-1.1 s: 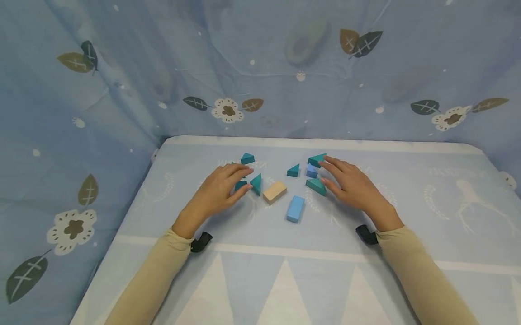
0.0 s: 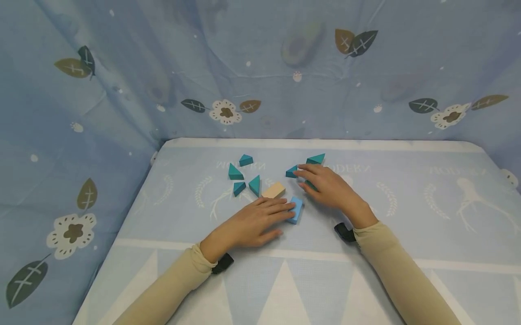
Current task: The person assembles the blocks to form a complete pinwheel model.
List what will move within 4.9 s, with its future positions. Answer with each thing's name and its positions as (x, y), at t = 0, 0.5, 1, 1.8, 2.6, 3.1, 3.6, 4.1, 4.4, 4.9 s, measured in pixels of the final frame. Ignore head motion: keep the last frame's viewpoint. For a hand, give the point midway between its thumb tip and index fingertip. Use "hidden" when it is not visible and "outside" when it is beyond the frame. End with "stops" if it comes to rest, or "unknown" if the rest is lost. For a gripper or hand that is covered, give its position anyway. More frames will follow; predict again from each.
light blue rectangular block: (296, 210) (296, 210) (296, 210) (292, 211) (282, 213) (277, 215) stops
left hand: (287, 224) (284, 219) (267, 204) (266, 204) (269, 205) (270, 205) (271, 205) (273, 212) stops
right hand: (295, 180) (293, 182) (294, 188) (294, 210) (286, 218) (279, 222) (278, 223) (278, 224) (280, 222) (280, 220)

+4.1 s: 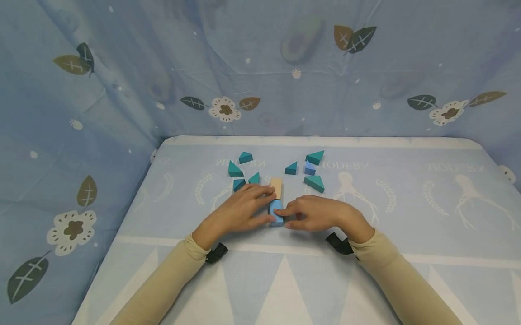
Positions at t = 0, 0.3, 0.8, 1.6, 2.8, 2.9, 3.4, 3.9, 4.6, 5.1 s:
left hand: (273, 209) (272, 212) (272, 212) (272, 213) (276, 220) stops
right hand: (277, 221) (279, 218) (280, 216) (295, 192) (309, 182) (308, 183) (309, 183) (308, 183) (303, 174) (295, 170)

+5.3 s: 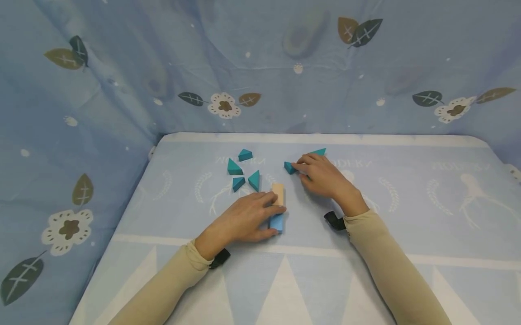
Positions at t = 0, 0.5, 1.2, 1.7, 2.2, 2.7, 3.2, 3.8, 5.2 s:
small teal triangular block: (290, 168) (286, 171) (278, 176) stops
right hand: (294, 170) (288, 173) (279, 181) (279, 182) (278, 183) (278, 184) (279, 185) (280, 186) (314, 159)

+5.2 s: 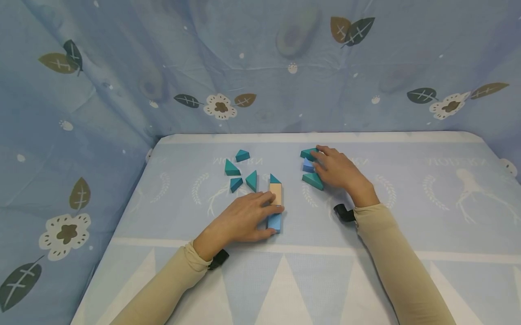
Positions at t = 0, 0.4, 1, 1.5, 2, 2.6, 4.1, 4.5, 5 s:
large teal triangular block: (309, 153) (303, 155) (299, 155) (295, 158) (292, 159) (290, 165) (285, 174) stops
right hand: (311, 158) (306, 159) (301, 159) (295, 163) (293, 165) (290, 170) (286, 179) stops

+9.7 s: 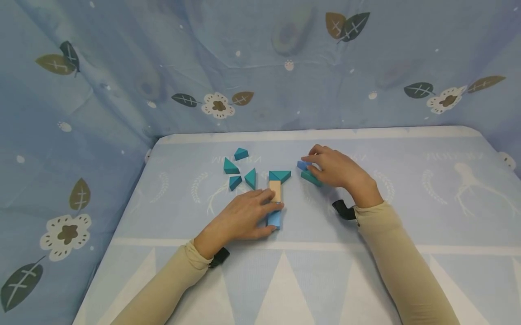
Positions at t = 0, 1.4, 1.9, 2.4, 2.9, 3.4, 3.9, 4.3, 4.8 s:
small blue cube block: (303, 165) (302, 166) (297, 166) (288, 166) (286, 166) (283, 165) stops
right hand: (304, 165) (301, 171) (295, 171) (287, 172) (285, 171) (282, 172) (278, 173) unknown

